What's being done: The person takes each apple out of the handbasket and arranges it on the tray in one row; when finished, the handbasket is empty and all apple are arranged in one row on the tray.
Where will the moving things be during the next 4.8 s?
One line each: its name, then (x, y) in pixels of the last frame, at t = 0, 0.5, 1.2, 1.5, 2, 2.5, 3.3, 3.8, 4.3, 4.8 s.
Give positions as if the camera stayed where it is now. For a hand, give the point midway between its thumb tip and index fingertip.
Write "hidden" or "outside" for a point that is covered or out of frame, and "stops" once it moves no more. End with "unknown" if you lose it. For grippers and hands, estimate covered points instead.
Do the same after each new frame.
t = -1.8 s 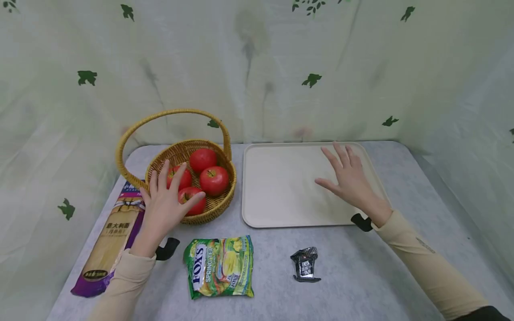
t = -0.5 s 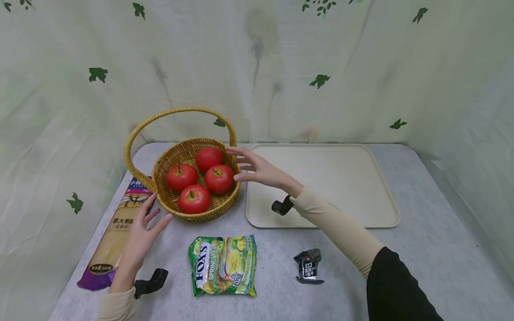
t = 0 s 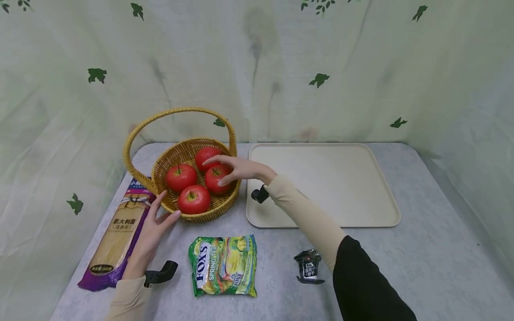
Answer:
red apple: (218, 179) (217, 180) (215, 182) (213, 178) (219, 172) (249, 162) (267, 176) stops
right hand: (204, 174) (202, 181) (201, 184) (199, 178) (205, 173) (236, 161) (255, 176) (252, 177) (242, 166) (201, 181)

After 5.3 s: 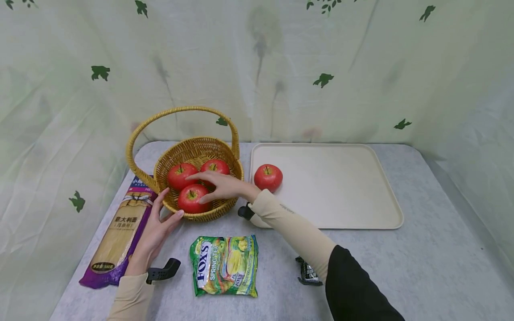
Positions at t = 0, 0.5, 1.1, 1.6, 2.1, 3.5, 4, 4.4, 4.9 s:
red apple: (194, 199) (193, 200) (195, 195) (216, 175) (265, 159) (302, 179) stops
right hand: (185, 190) (181, 197) (183, 191) (206, 169) (256, 153) (293, 173) (273, 163) (234, 163) (204, 167)

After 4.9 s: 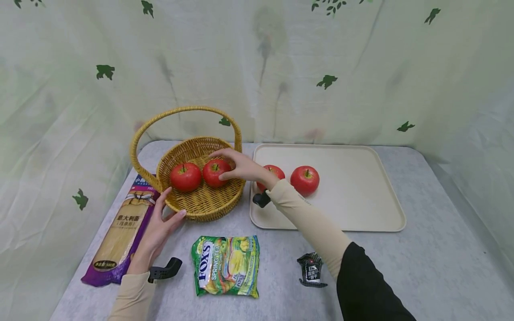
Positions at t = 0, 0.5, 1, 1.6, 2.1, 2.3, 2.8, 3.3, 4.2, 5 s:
red apple: (217, 173) (215, 174) (215, 176) (215, 174) (248, 165) (268, 161) (314, 159) (338, 168) (338, 182) (338, 182)
right hand: (207, 167) (203, 173) (203, 177) (202, 174) (236, 162) (256, 158) (302, 155) (327, 164) (325, 171) (248, 167)

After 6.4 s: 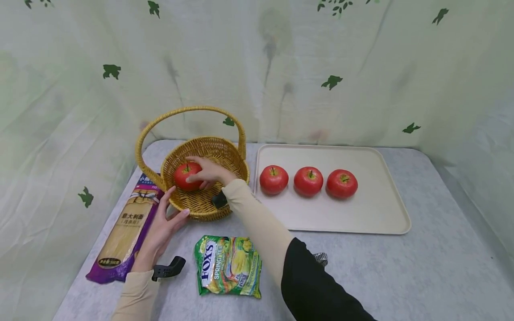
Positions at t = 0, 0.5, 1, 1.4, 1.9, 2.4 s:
red apple: (189, 176) (190, 177) (198, 173) (217, 165) (287, 158) (354, 161)
right hand: (179, 169) (180, 173) (189, 168) (210, 160) (282, 155) (350, 156)

